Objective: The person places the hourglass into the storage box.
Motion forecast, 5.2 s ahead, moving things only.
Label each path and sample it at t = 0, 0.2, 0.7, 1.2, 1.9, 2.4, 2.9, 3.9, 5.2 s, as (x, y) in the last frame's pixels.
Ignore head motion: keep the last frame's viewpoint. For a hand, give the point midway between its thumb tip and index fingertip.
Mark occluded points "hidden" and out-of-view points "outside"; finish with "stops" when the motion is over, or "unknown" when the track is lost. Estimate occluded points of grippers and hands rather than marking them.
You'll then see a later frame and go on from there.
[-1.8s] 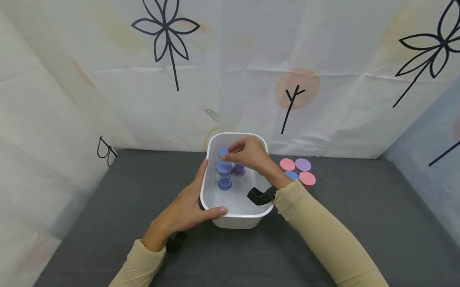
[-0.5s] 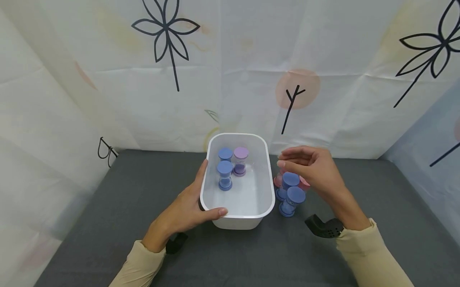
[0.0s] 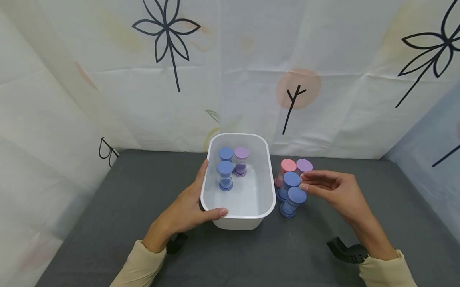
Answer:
blue hourglass: (293, 203) (293, 203) (293, 203) (293, 203) (292, 202) (292, 202) (293, 202) (299, 202) (298, 176)
right hand: (303, 182) (304, 187) (301, 195) (297, 197) (294, 198) (294, 197) (294, 198) (303, 194) (303, 168)

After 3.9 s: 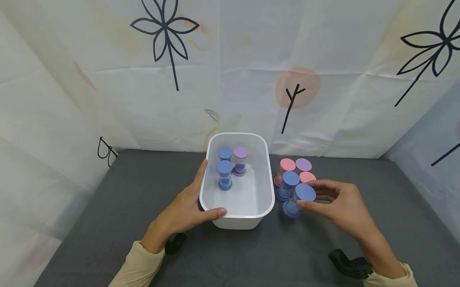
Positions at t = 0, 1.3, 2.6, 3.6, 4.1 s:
blue hourglass: (298, 201) (297, 175) (243, 166) (242, 170) (242, 172)
right hand: (302, 193) (302, 167) (240, 158) (238, 166) (238, 167)

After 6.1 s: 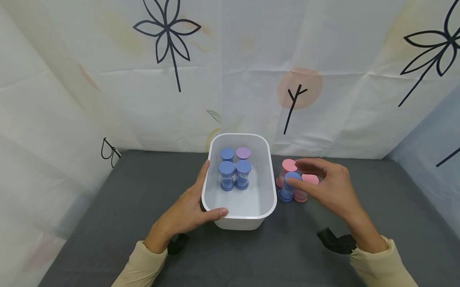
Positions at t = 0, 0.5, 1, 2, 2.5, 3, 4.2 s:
pink hourglass: (305, 188) (305, 188) (305, 188) (304, 189) (305, 189) (312, 185) (310, 172)
right hand: (291, 173) (309, 176) (313, 178) (309, 182) (309, 182) (318, 180) (320, 163)

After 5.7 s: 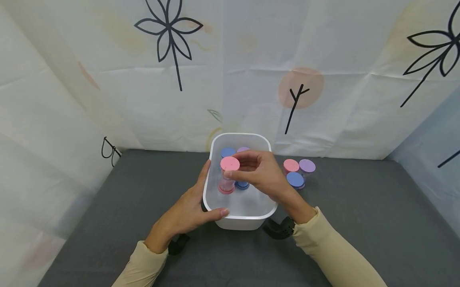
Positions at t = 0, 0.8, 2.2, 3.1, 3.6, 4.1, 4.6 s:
pink hourglass: (229, 175) (227, 186) (227, 190) stops
right hand: (227, 167) (222, 179) (224, 187) (225, 185) (226, 182) (230, 180) (257, 182)

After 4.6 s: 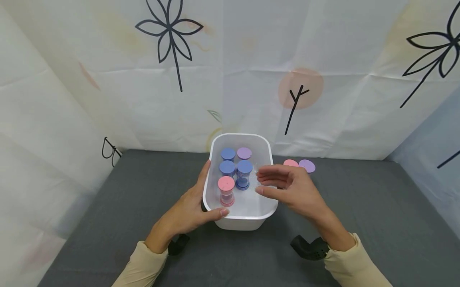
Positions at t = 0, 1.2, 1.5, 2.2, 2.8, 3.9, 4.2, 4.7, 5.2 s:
blue hourglass: (292, 186) (292, 186) (292, 186) (289, 187) (289, 187) (309, 180) (314, 177) (295, 172) (260, 172)
right hand: (257, 182) (304, 175) (302, 178) (294, 182) (290, 181) (316, 173) (324, 170) (301, 162) (262, 164)

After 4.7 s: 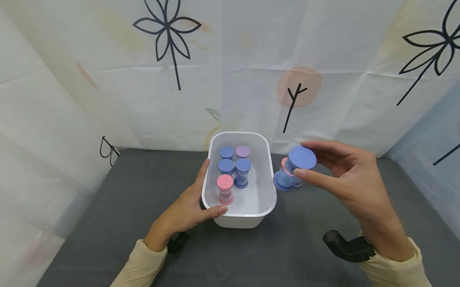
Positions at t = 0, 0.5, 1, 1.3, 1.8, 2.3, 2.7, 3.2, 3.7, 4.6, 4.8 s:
blue hourglass: (293, 169) (259, 170) (246, 179) (245, 183) (244, 187) stops
right hand: (300, 160) (260, 162) (245, 172) (243, 177) (243, 183) (241, 185) (240, 185) (239, 185) (240, 183) (269, 172) (274, 170)

